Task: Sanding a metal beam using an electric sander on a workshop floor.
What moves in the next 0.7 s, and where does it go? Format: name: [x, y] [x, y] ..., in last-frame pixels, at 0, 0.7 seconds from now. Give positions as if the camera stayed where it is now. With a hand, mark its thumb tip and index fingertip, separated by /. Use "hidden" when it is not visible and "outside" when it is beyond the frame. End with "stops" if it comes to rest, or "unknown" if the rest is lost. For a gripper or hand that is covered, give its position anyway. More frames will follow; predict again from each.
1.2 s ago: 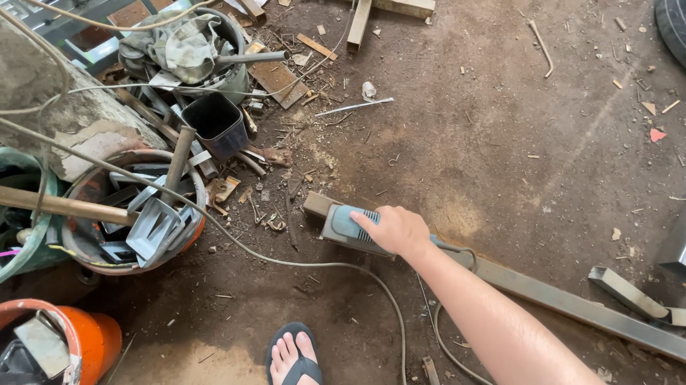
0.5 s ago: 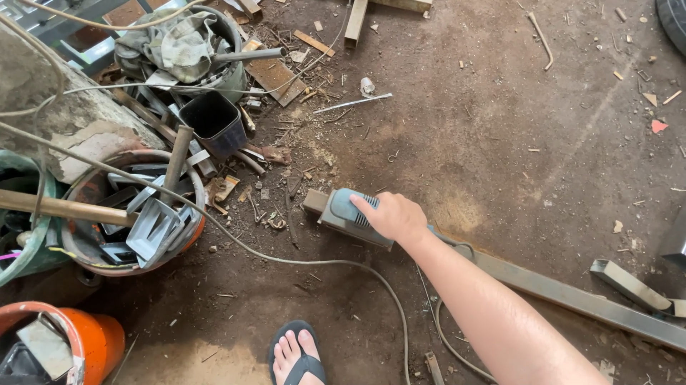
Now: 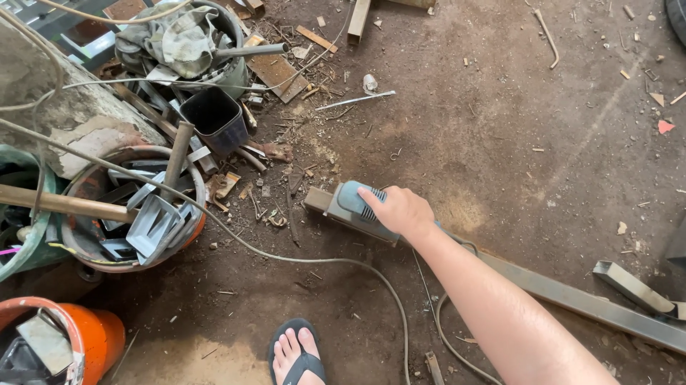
blue-grey electric sander: [367, 212] [353, 211]

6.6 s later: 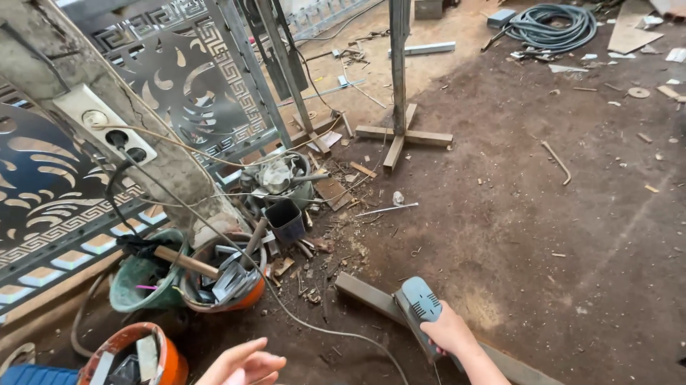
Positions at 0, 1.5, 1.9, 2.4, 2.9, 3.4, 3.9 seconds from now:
blue-grey electric sander: [422, 310] [469, 286] [486, 300] [486, 293] [482, 291] [471, 294] [410, 284]
long rusty square metal beam: [504, 366] [515, 302] [526, 315] [525, 312] [524, 307] [510, 307] [510, 307]
left hand: [252, 384]/[262, 343] [295, 250]/[284, 240] [290, 260]/[286, 256] [290, 256]/[288, 257] [301, 233]/[276, 239] [281, 274]/[284, 281] [318, 324]/[323, 321]
right hand: [426, 326]/[428, 313] [476, 319]/[473, 333] [491, 332]/[488, 346] [492, 327]/[489, 340] [487, 325]/[485, 341] [477, 323]/[479, 339] [409, 302]/[433, 308]

